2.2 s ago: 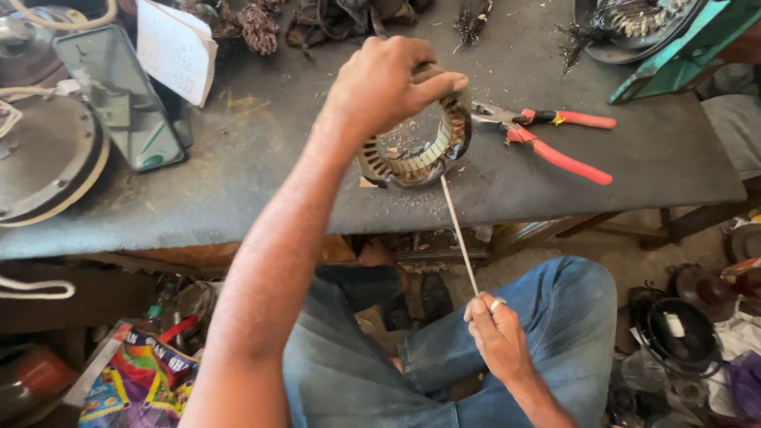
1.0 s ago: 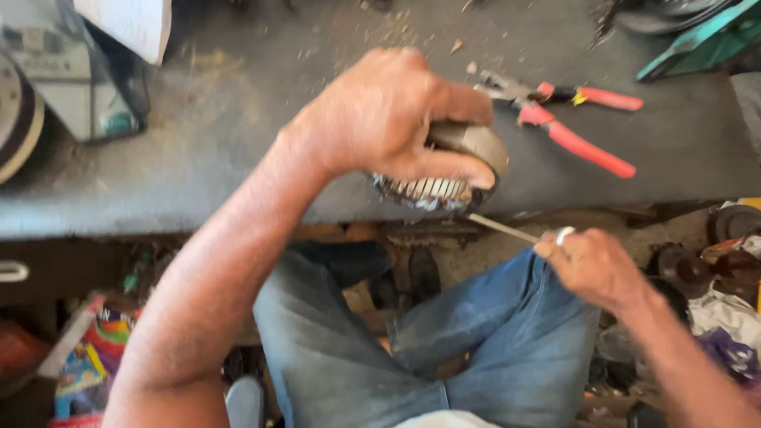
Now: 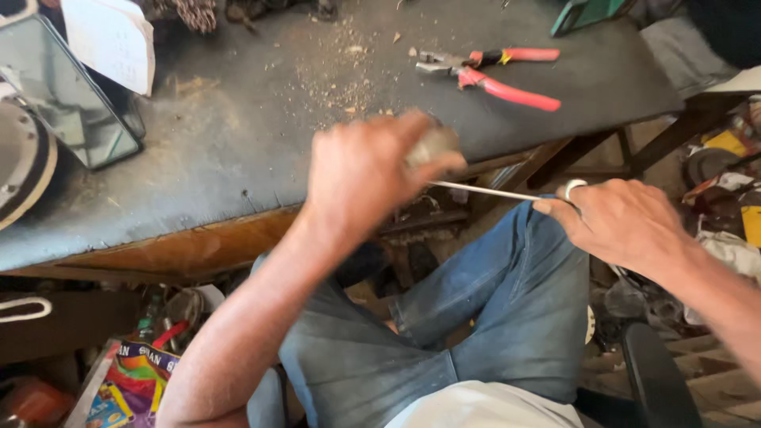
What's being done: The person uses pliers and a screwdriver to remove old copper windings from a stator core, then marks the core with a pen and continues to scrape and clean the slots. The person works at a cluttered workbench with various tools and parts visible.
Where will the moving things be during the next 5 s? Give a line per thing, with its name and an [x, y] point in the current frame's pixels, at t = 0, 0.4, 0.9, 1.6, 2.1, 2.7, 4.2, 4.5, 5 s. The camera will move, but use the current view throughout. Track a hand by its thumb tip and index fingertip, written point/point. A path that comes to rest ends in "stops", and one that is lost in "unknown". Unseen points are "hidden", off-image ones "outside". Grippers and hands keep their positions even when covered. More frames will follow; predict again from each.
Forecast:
ring-shaped metal stator core: [426, 151] [359, 110] [345, 112] [354, 113] [405, 102] [371, 95] [450, 103] [446, 104] [413, 142]
long green-handled screwdriver: [517, 196] [465, 220] [424, 227] [393, 241] [414, 273] [440, 219] [446, 249] [467, 251] [520, 219]
left hand: [461, 161]/[423, 132] [368, 40]/[342, 63] [327, 42]/[310, 90] [334, 68]/[316, 98] [424, 93]/[381, 86] [380, 37]/[349, 39] [463, 106]/[424, 98] [463, 102]/[426, 71] [450, 61]/[405, 54]
right hand: [548, 206]/[585, 218] [492, 245]/[497, 260] [446, 252]/[450, 255] [393, 263]/[390, 284] [417, 284]/[414, 316] [450, 247]/[447, 269] [444, 251]/[444, 275] [474, 266]/[464, 291] [532, 273]/[510, 266]

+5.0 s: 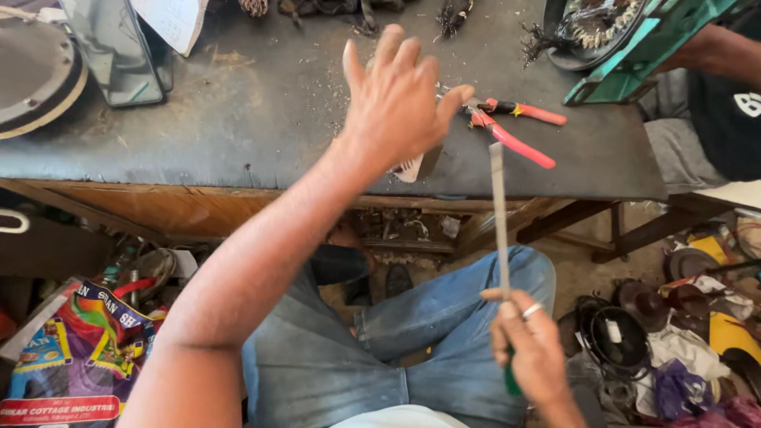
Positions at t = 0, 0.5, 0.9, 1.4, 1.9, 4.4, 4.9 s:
ring-shaped metal stator core: [416, 160] [423, 111] [420, 111] [420, 110] [422, 150] hidden [375, 114]
long green-handled screwdriver: [503, 256] [430, 246] [430, 250] [418, 239] [414, 271] hidden [547, 76]
left hand: [464, 94]/[425, 80] [478, 42]/[430, 52] [474, 41]/[434, 56] [473, 36]/[433, 51] [474, 153]/[440, 119] unknown
right hand: [506, 309]/[486, 300] [445, 287]/[431, 288] [436, 281]/[425, 281] [418, 260]/[411, 255] [418, 287]/[401, 302] [323, 269]/[320, 266] [349, 248]/[348, 235]

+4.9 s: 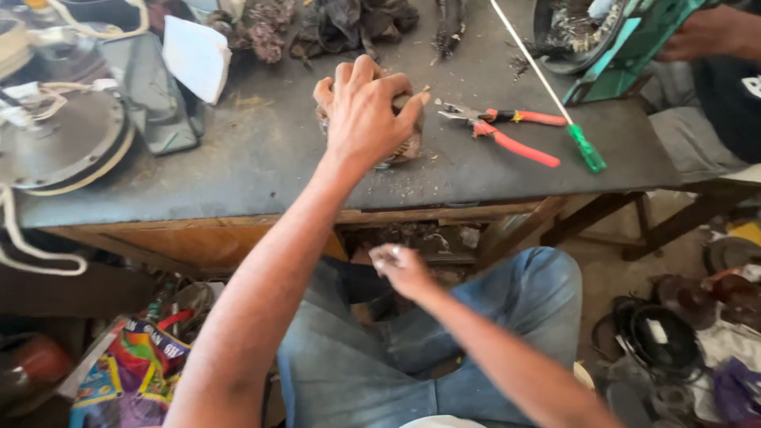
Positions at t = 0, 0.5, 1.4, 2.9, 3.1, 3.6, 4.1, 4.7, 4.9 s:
ring-shaped metal stator core: [386, 131] [392, 109] [377, 124] [377, 126] [375, 125] [391, 114] stops
red-handled pliers: [499, 125] [492, 119] [466, 174] [487, 154] [439, 210] [426, 195] [412, 189] [408, 192] [408, 204]
left hand: [419, 104]/[402, 97] [414, 95]/[384, 50] [401, 80]/[390, 72] [399, 91]/[392, 80] [396, 94]/[391, 83] [409, 111]/[405, 94] [409, 109]/[406, 94] [413, 111]/[408, 95] [414, 112]/[409, 95]
right hand: [368, 264]/[367, 252] [493, 139]/[507, 109] [477, 191]/[488, 153] [508, 190]/[514, 169] [466, 231]/[445, 210] [462, 200]/[437, 203] [453, 203]/[433, 207] [442, 207]/[415, 196] [428, 220]/[411, 203]

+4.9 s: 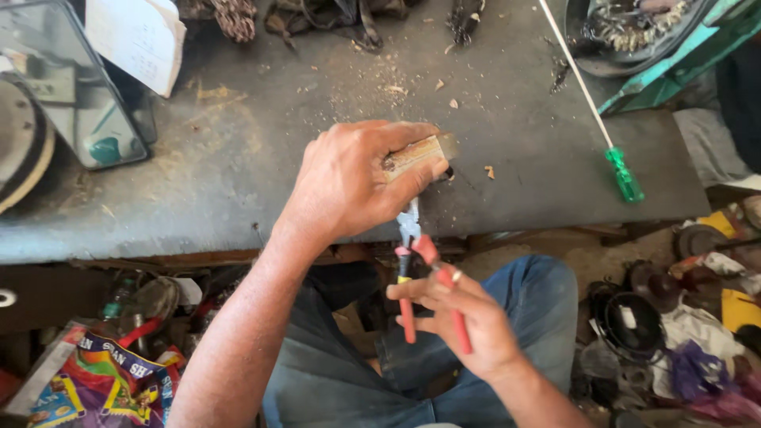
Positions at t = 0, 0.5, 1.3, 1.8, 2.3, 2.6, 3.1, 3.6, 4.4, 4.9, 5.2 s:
ring-shaped metal stator core: [410, 163] [412, 163] [410, 161] [413, 153] [412, 151] [397, 173] [393, 173] [408, 173] [401, 168] [390, 170] [390, 176]
red-handled pliers: [420, 262] [435, 258] [449, 266] [452, 236] [446, 240] [448, 245] [432, 245] [441, 277] [401, 238] [526, 239] [641, 185]
left hand: [441, 167]/[431, 131] [442, 168]/[429, 133] [431, 151]/[415, 120] [444, 146]/[423, 121] [441, 146]/[417, 120] [428, 143]/[414, 111] [423, 159]/[418, 122] [431, 157]/[417, 123] [417, 141]/[403, 109] [405, 129]/[393, 100] [410, 136]/[398, 107]
right hand: [442, 278]/[415, 239] [456, 267]/[426, 241] [453, 309]/[467, 298] [452, 283]/[457, 257] [455, 273]/[455, 253] [457, 287]/[466, 279] [434, 293]/[445, 285] [462, 309]/[445, 278] [402, 235]/[405, 244] [517, 274]/[525, 261] [620, 204]/[639, 199]

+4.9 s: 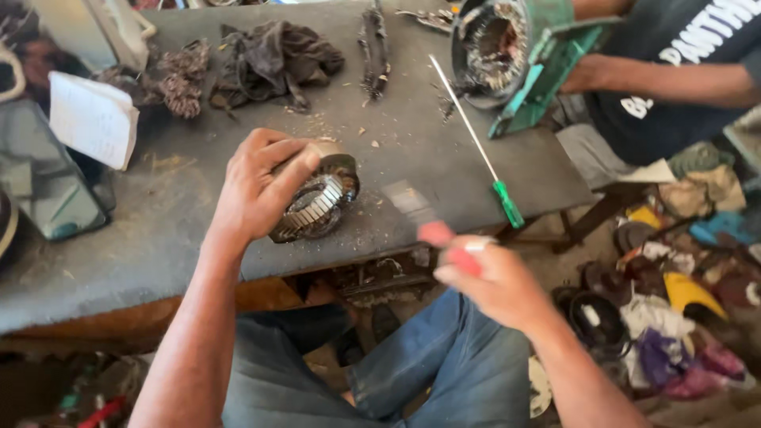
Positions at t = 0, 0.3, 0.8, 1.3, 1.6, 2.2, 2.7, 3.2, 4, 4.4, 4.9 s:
long green-handled screwdriver: [473, 137] [473, 137] [456, 150] [421, 145] [484, 249] [470, 249] [473, 237] [482, 232] [466, 192] [507, 215] [424, 258]
red-handled pliers: [438, 233] [529, 183] [467, 163] stops
left hand: [317, 159]/[310, 143] [323, 164]/[316, 148] [321, 165]/[309, 148] [325, 162]/[308, 145] [328, 168]/[314, 144] [329, 172]/[327, 147] [331, 172]/[327, 148] [333, 174]/[329, 149] [332, 164]/[328, 148] [330, 160]/[329, 148] [321, 156]/[317, 145]
right hand: [442, 267]/[449, 257] [521, 201]/[537, 196] [470, 201]/[473, 193] [465, 199]/[462, 170] [552, 291]/[535, 256] [528, 275]/[509, 245] [542, 252]/[531, 241] [542, 242]/[524, 223] [531, 208]/[524, 202] [558, 213]/[560, 247] [494, 294]/[480, 273]

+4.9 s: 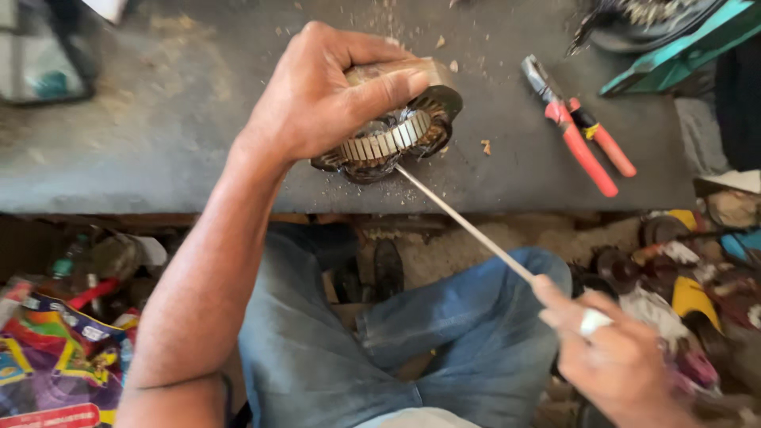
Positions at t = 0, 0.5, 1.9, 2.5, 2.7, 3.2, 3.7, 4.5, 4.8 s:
ring-shaped metal stator core: [390, 125] [380, 122] [381, 130] [454, 193] [435, 168] [385, 142] [391, 134] [404, 139] [412, 143]
long green-handled screwdriver: [505, 258] [448, 271] [417, 233] [431, 306] [426, 292] [596, 251] [526, 103] stops
red-handled pliers: [574, 122] [574, 122] [574, 122] [574, 122] [574, 122] [574, 122] [564, 105] [434, 253] [433, 245]
left hand: [422, 87]/[413, 63] [405, 73]/[398, 53] [396, 100]/[388, 70] [475, 201]/[461, 160] [457, 175]/[440, 132] [406, 95]/[394, 67] [405, 109]/[397, 74] [419, 115]/[410, 81] [425, 116]/[418, 86]
right hand: [562, 311]/[554, 283] [457, 313]/[463, 283] [414, 295]/[417, 251] [388, 309]/[378, 291] [391, 321]/[371, 287] [565, 281]/[573, 252] [563, 132]/[583, 122] [469, 279]/[429, 236] [436, 280]/[443, 276]

